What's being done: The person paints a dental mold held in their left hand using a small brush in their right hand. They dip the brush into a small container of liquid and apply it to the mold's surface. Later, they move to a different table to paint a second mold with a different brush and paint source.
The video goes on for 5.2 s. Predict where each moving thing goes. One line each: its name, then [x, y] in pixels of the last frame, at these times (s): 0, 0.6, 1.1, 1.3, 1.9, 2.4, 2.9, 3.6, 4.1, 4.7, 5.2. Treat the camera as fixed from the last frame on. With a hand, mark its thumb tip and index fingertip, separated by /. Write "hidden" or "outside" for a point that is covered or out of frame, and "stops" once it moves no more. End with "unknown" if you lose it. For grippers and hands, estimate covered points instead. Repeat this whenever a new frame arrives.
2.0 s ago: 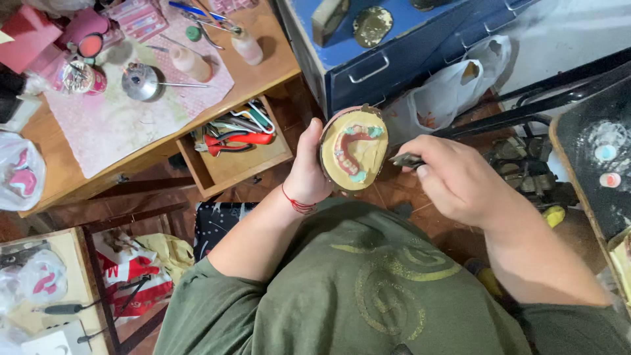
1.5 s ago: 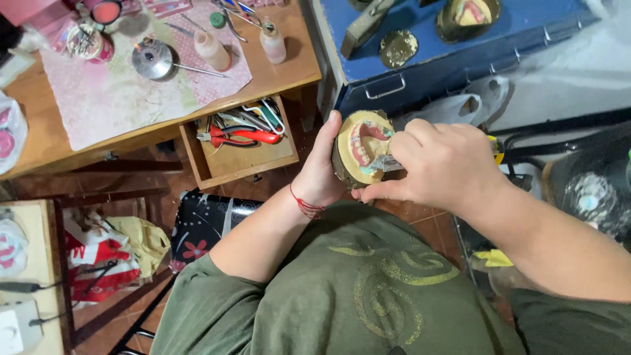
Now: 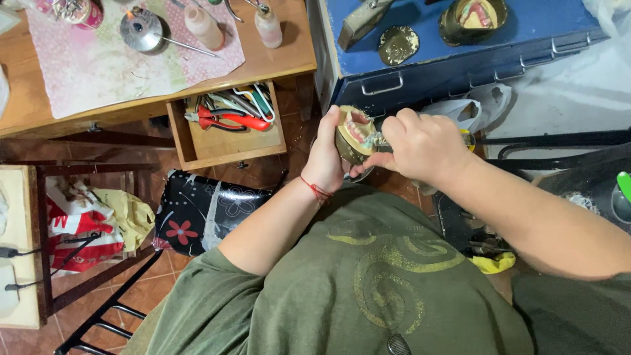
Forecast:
brass dental flask with yellow plaster and denture: [355, 135] [363, 139] [358, 119] [358, 120] [362, 119] [357, 123] [358, 125] [358, 128] [359, 141] [370, 152] [375, 154]
yellow and black utility knife: [386, 142] [393, 145] [402, 131] [404, 146] [390, 144] [381, 149] [381, 148] [377, 146] [403, 132] [402, 145] [400, 147]
left hand: [334, 105]/[369, 120] [342, 105]/[370, 126] [355, 141]/[349, 75] [336, 131]/[356, 85] [339, 126]/[356, 92] [341, 130]/[353, 94] [346, 133]/[355, 92] [362, 156]/[350, 92] [326, 130]/[374, 113] [335, 134]/[384, 133] [359, 152]/[383, 120]
right hand: [362, 160]/[401, 137] [374, 155]/[401, 146] [398, 139]/[403, 124] [393, 148]/[393, 149] [390, 149]/[394, 162] [383, 154]/[387, 167] [382, 152]/[385, 171] [380, 147]/[377, 169] [407, 129]/[402, 142] [405, 146]/[412, 160] [402, 146]/[410, 162]

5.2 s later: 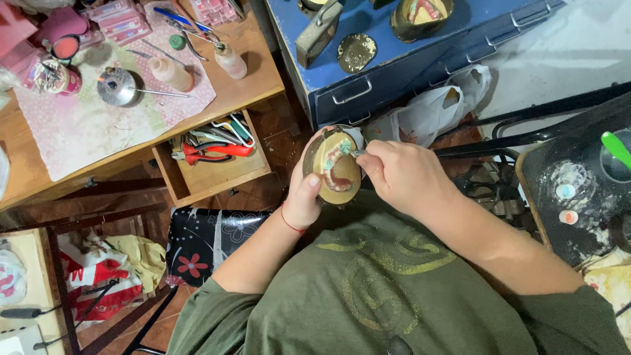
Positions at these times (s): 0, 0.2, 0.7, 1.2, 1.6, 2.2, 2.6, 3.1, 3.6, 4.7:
brass dental flask with yellow plaster and denture: [333, 166] [333, 167] [332, 169] [330, 171] [332, 171] [329, 179] [334, 186] [328, 180] [321, 168] [301, 150]
yellow and black utility knife: [361, 154] [362, 156] [359, 154] [357, 152] [355, 151] [364, 165] [366, 168] [376, 144] [375, 145] hidden
left hand: [314, 167]/[337, 132] [315, 169]/[336, 134] [316, 169]/[334, 136] [317, 170]/[330, 135] [319, 169]/[330, 134] [305, 163]/[343, 158] [316, 169]/[352, 162] [306, 166]/[345, 159] [298, 154]/[340, 141] [258, 131]/[325, 141]
right hand: [360, 153]/[375, 166] [365, 154]/[383, 165] [361, 153]/[378, 162] [355, 154]/[372, 162] [355, 156]/[371, 160] [363, 164]/[384, 174] [366, 168]/[390, 173] [375, 152]/[395, 147] [350, 161]/[361, 140] [381, 182]/[360, 149]

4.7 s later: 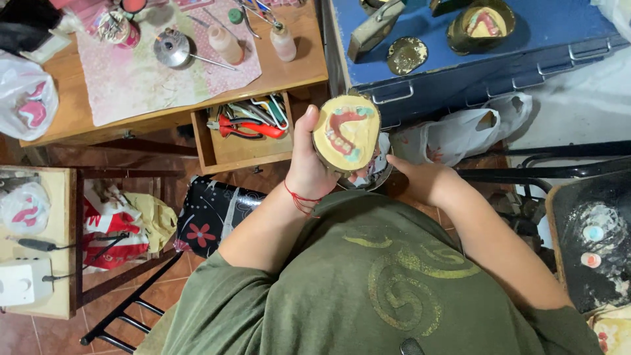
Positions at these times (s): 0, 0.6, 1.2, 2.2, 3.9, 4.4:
brass dental flask with yellow plaster and denture: [346, 133] [355, 143] [355, 144] [178, 174] [179, 237] [124, 218]
yellow and black utility knife: hidden [411, 148] [401, 168] [386, 179] hidden hidden
left hand: [310, 107]/[370, 130] [324, 138]/[357, 95] [318, 146]/[344, 103] [188, 221]/[168, 142] [144, 259]/[186, 213] [67, 240]/[124, 186]
right hand: [406, 186]/[391, 150] [387, 157]/[404, 131] [400, 172]/[406, 176] [378, 184]/[385, 172] unknown

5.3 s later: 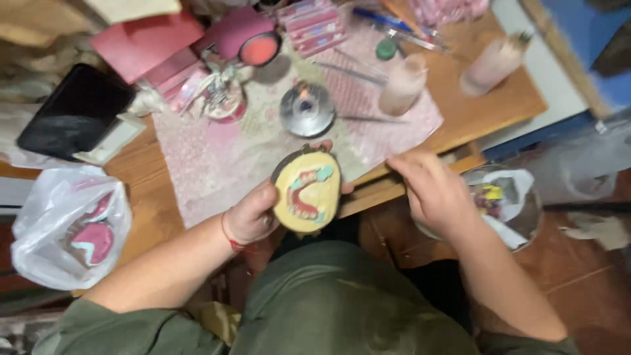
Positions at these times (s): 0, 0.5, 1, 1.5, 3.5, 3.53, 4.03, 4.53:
brass dental flask with yellow plaster and denture: [308, 189] [239, 211] [226, 188] [236, 177] [236, 169] [236, 169] [246, 192] [244, 188]
thin metal wax spatula: [373, 118] [373, 118] [368, 133] [370, 115] [344, 118] [342, 117] [344, 124] [354, 124]
left hand: [272, 197]/[329, 155] [247, 260]/[237, 161] [227, 239]/[231, 144] [244, 233]/[243, 151] unknown
right hand: [404, 174]/[391, 160] [376, 120]/[378, 125] [361, 143]/[351, 125] [347, 109]/[340, 98] [336, 113]/[325, 106] [337, 115]/[326, 107] [343, 122]/[332, 117] [343, 122]/[335, 117]

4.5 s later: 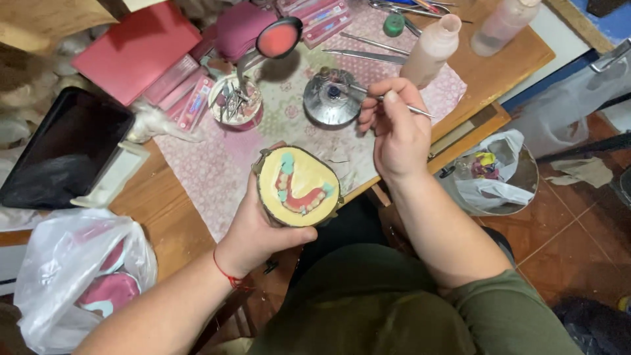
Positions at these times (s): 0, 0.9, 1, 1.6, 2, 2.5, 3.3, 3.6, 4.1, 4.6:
brass dental flask with yellow plaster and denture: [298, 186] [300, 193] [303, 197] [301, 189] [303, 191] [301, 196] [302, 196] [302, 197] [301, 203] [302, 209]
thin metal wax spatula: [388, 100] [388, 101] [386, 101] [388, 102] [392, 111] [369, 215] [372, 213] [369, 217] [360, 234] [359, 233]
left hand: [311, 237]/[280, 150] [313, 243]/[286, 146] [315, 248]/[287, 149] [315, 237]/[281, 145] [317, 240]/[289, 146] [319, 243]/[291, 149] [320, 243]/[291, 150] [322, 242]/[291, 151] [318, 255]/[289, 155] [315, 266]/[291, 160]
right hand: [386, 95]/[374, 93] [391, 94]/[380, 90] [391, 95]/[378, 90] [391, 95]/[377, 92] [399, 108]/[384, 107] [370, 221]/[354, 214] [377, 213]/[355, 206] [377, 218]/[357, 210] [372, 249]/[349, 228] [375, 256]/[351, 230]

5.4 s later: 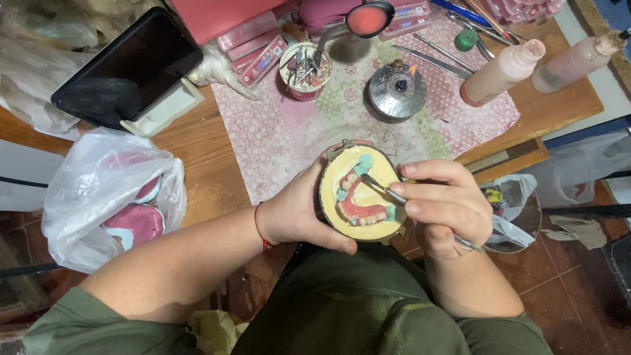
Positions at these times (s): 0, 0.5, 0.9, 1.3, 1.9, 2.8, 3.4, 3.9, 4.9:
brass dental flask with yellow plaster and denture: [360, 192] [362, 193] [362, 195] [362, 196] [363, 194] [363, 194] [354, 178] [357, 176] [352, 165]
thin metal wax spatula: [422, 213] [425, 214] [426, 214] [427, 215] [429, 208] [433, 214] [454, 105] [457, 102] [460, 106]
left hand: [361, 255]/[358, 143] [355, 253]/[360, 145] [354, 257]/[360, 150] [355, 258]/[361, 148] [352, 254]/[358, 149] [352, 252]/[360, 151] [362, 241]/[352, 143] [363, 232]/[353, 129] [358, 217]/[339, 121]
right hand: [436, 237]/[402, 212] [442, 234]/[409, 210] [443, 231]/[411, 212] [444, 234]/[412, 211] [445, 224]/[415, 203] [445, 228]/[418, 209] [459, 93]/[447, 88] [457, 97]/[451, 89] [467, 99]/[451, 91]

